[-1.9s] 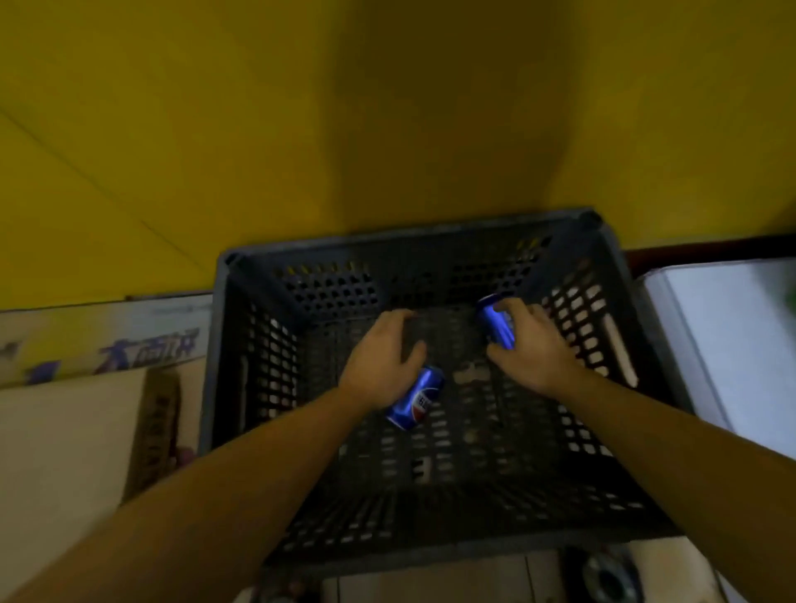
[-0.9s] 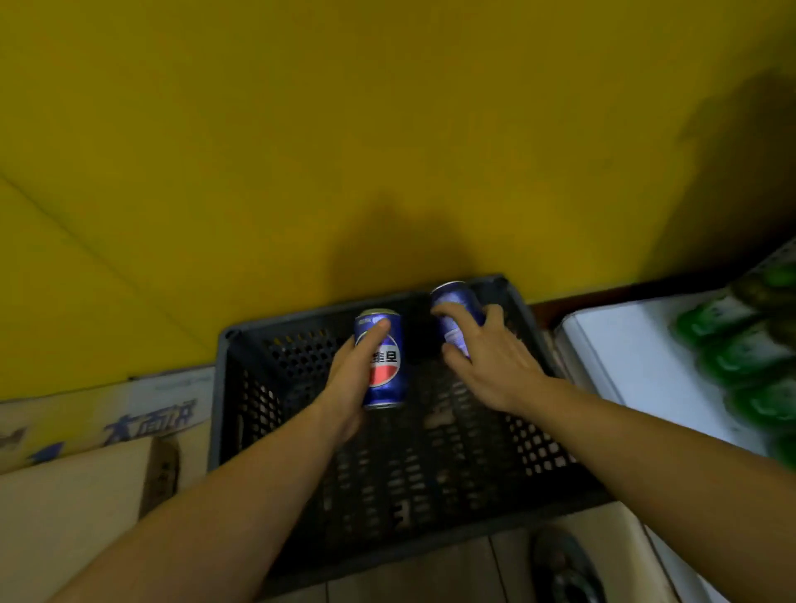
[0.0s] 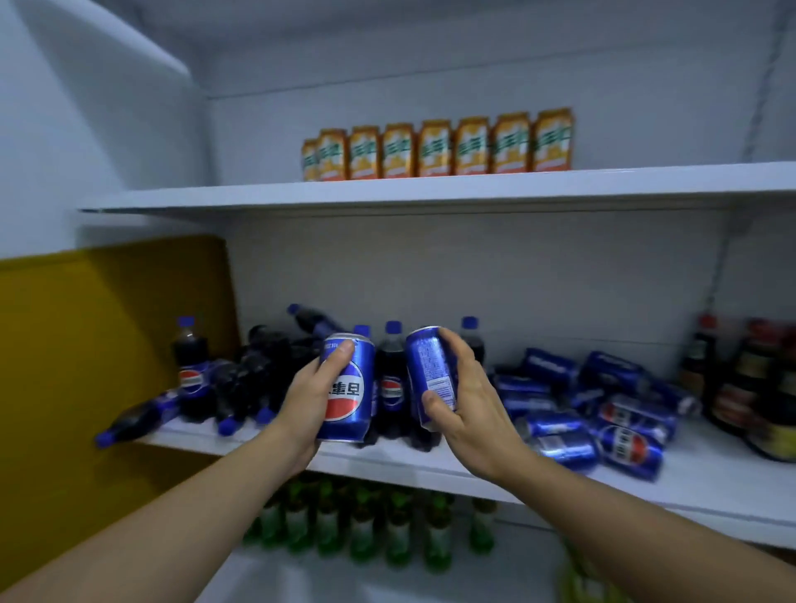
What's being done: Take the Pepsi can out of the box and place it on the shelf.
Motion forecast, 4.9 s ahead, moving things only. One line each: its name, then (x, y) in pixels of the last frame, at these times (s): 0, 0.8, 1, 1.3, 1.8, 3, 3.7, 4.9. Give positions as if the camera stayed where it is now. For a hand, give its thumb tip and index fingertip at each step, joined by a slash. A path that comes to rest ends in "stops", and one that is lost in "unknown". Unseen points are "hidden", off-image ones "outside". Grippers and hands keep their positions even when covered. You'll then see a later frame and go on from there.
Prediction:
blue Pepsi can: (346, 388) (524, 385) (576, 387) (681, 408) (724, 436) (700, 421) stops
blue Pepsi can: (432, 377) (626, 389) (668, 394) (759, 426) (777, 448) (762, 439) stops
blue Pepsi can: (562, 450) (562, 450) (562, 450) (562, 450) (562, 450) (544, 453) (536, 445) (501, 415)
left hand: (359, 348)/(369, 362) (545, 374)/(524, 369) (598, 384)/(579, 373) (696, 401)/(677, 377) (741, 438)/(744, 394) (536, 402)/(543, 400) (553, 472)/(545, 417) (518, 437)/(501, 398)
right hand: (435, 395)/(443, 330) (634, 392)/(649, 373) (677, 387)/(697, 383) (749, 407)/(776, 396) (757, 441)/(780, 406) (572, 414)/(568, 425) (562, 406)/(554, 407) (540, 441)/(535, 398)

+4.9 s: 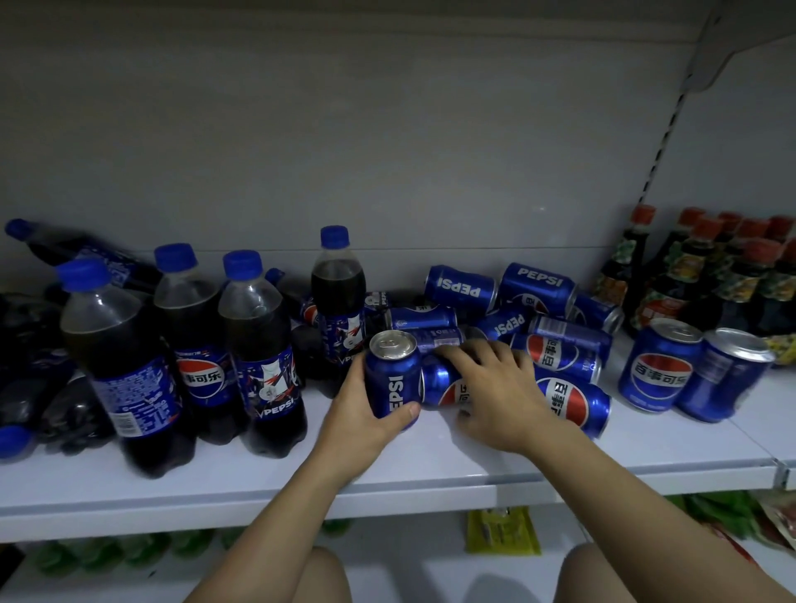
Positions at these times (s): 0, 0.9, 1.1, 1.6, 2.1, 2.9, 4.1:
blue Pepsi can: (393, 377) (401, 370) (402, 370) (406, 369) (407, 370) (412, 370) (426, 379)
blue Pepsi can: (445, 383) (458, 365) (469, 352) stops
blue Pepsi can: (571, 404) (571, 404) (571, 404) (531, 382) (529, 374) (521, 358) (556, 339)
left hand: (418, 411)/(392, 353) (427, 405)/(379, 324) (426, 405)/(381, 327) (430, 409)/(389, 331) (431, 409)/(397, 340) (438, 412)/(410, 358) (486, 271)/(476, 224)
right hand: (448, 404)/(441, 344) (441, 393)/(467, 321) (486, 351)/(504, 304) (512, 405)/(531, 344) (520, 409)/(512, 337) (486, 398)/(517, 344) (548, 278)/(562, 248)

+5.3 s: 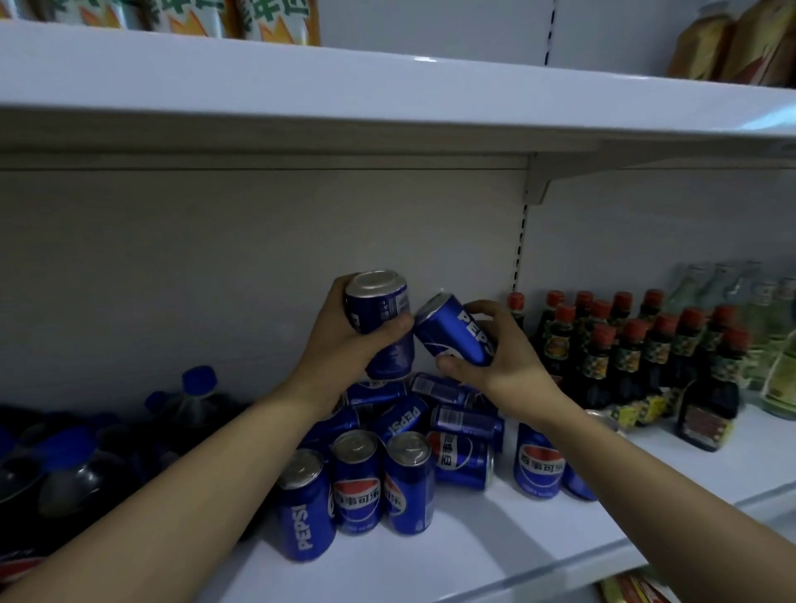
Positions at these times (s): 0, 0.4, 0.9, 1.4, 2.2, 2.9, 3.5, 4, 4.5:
blue Pepsi can: (379, 323) (307, 364) (278, 415) (383, 417) (401, 518) (397, 509) stops
blue Pepsi can: (455, 332) (436, 381) (354, 534) (337, 531) stops
blue Pepsi can: (442, 389) (442, 389) (442, 389) (442, 389) (442, 389) (442, 389) (429, 385) (428, 378) (438, 373)
left hand: (405, 322)/(376, 282) (289, 338)/(292, 344) (224, 400)/(278, 414) (344, 411)/(358, 415) (366, 483)/(366, 428) (432, 438)/(439, 406) (415, 400)/(402, 414) (410, 406)/(404, 406) (403, 406)/(400, 405)
right hand: (438, 364)/(462, 311) (423, 406)/(438, 346) (338, 577)/(326, 476) (373, 422)/(390, 353) (387, 547)/(378, 458) (438, 398)/(438, 377) (426, 400)/(430, 370) (430, 400)/(427, 360) (419, 375)/(422, 344)

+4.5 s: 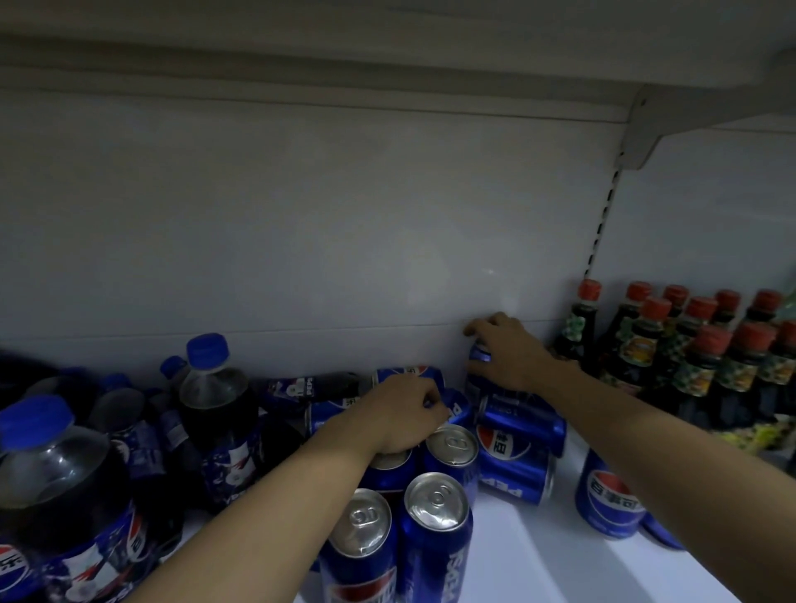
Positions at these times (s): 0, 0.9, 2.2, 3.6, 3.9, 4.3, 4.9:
blue Pepsi can: (407, 377) (408, 376) (426, 368) (431, 364) (431, 354) stops
blue Pepsi can: (331, 414) hidden (368, 409) (393, 372) (393, 358) stops
blue Pepsi can: hidden hidden hidden (340, 441) (340, 441) (354, 429) (356, 408)
blue Pepsi can: (436, 420) (436, 420) (436, 420) (436, 420) (436, 420) (431, 416) (426, 405)
left hand: (445, 403)/(441, 401) (421, 460)/(430, 420) (362, 426)/(385, 397) (388, 369)/(375, 343) (380, 433)/(364, 417) (376, 439)/(392, 412) (365, 419)/(372, 372)
right hand: (463, 368)/(468, 332) (415, 395)/(431, 375) (424, 378)/(419, 335) (431, 355)/(444, 345) (438, 385)/(427, 374) (436, 428)/(424, 392) (433, 423)/(430, 374)

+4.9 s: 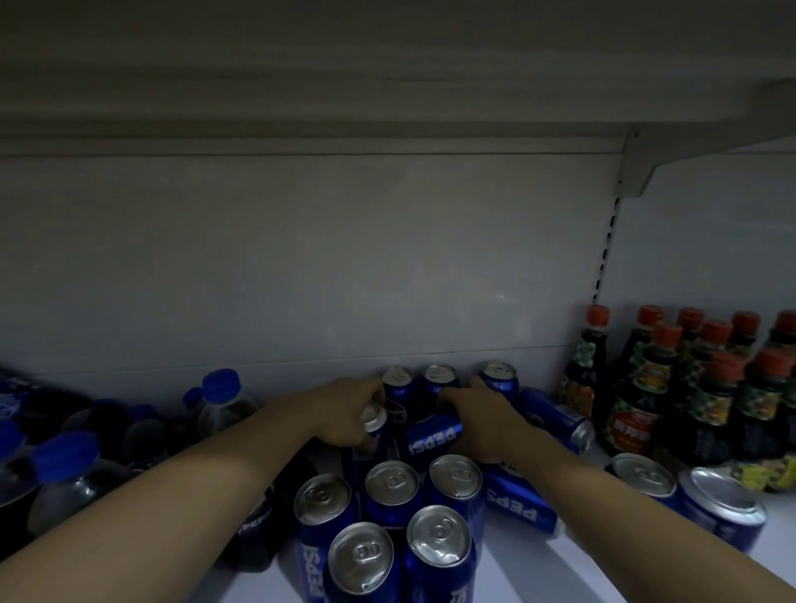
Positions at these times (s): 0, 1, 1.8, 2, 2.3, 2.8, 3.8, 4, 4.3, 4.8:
blue Pepsi can: (642, 480) (642, 480) (642, 480) (642, 480) (642, 480) (642, 480) (642, 480) (642, 480) (650, 527) outside
blue Pepsi can: (718, 510) (718, 510) (718, 510) (718, 510) (718, 510) (718, 510) (718, 510) (718, 510) (707, 529) outside
blue Pepsi can: (366, 438) (393, 428) (354, 427) (363, 432) (384, 419) (394, 432) (389, 421) stops
blue Pepsi can: (433, 435) (435, 432) (432, 419) (433, 416) (440, 416) stops
left hand: (373, 449)/(381, 401) (386, 464)/(386, 406) (386, 424)/(387, 373) (392, 436)/(389, 373) (401, 445)/(383, 381) (424, 397)/(416, 389) (650, 463)/(656, 425) (658, 484)/(661, 419) (674, 533)/(684, 475) outside
right hand: (442, 453)/(439, 402) (435, 429)/(434, 392) (441, 444)/(425, 387) (433, 443)/(440, 394) (436, 439)/(447, 393) (470, 397)/(468, 380) (735, 529)/(752, 504) (722, 532)/(763, 487) (677, 554)/(706, 492) outside

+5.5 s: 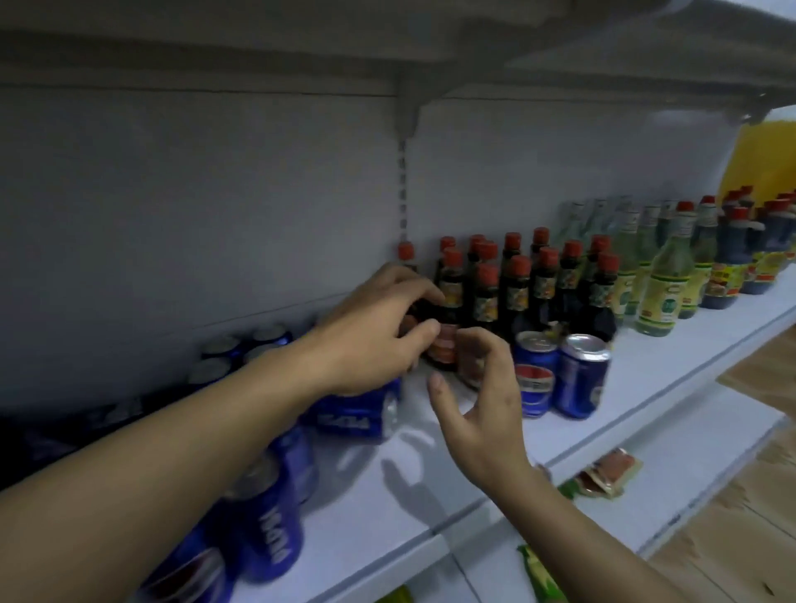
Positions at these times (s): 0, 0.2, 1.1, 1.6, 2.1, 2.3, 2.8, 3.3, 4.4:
blue Pepsi can: (120, 519) (120, 519) (120, 519) (120, 519) (120, 519) (120, 519) (120, 519) (124, 522) (427, 417)
blue Pepsi can: (292, 460) (292, 460) (292, 460) (292, 460) (292, 460) (292, 460) (292, 460) (276, 451) (509, 434)
blue Pepsi can: (262, 520) (262, 520) (279, 501) (322, 487) (509, 421) (535, 406) (534, 397) stops
blue Pepsi can: (187, 572) (187, 572) (170, 559) (191, 561) (419, 405) (453, 396) (475, 391) stops
left hand: (438, 316)/(445, 295) (276, 338)/(289, 318) (220, 586)/(81, 483) (233, 591)/(171, 500) (452, 424)/(418, 368) (484, 406)/(461, 358) (427, 375)/(401, 317) (137, 493)/(93, 426) (460, 425)/(436, 359)
right hand: (434, 372)/(458, 334) (296, 425)/(322, 366) (197, 572)/(243, 441) (253, 536)/(298, 436) (473, 427)/(519, 372) (504, 413)/(553, 353) (490, 398)/(529, 350) (225, 452)/(257, 383) (475, 431)/(510, 373)

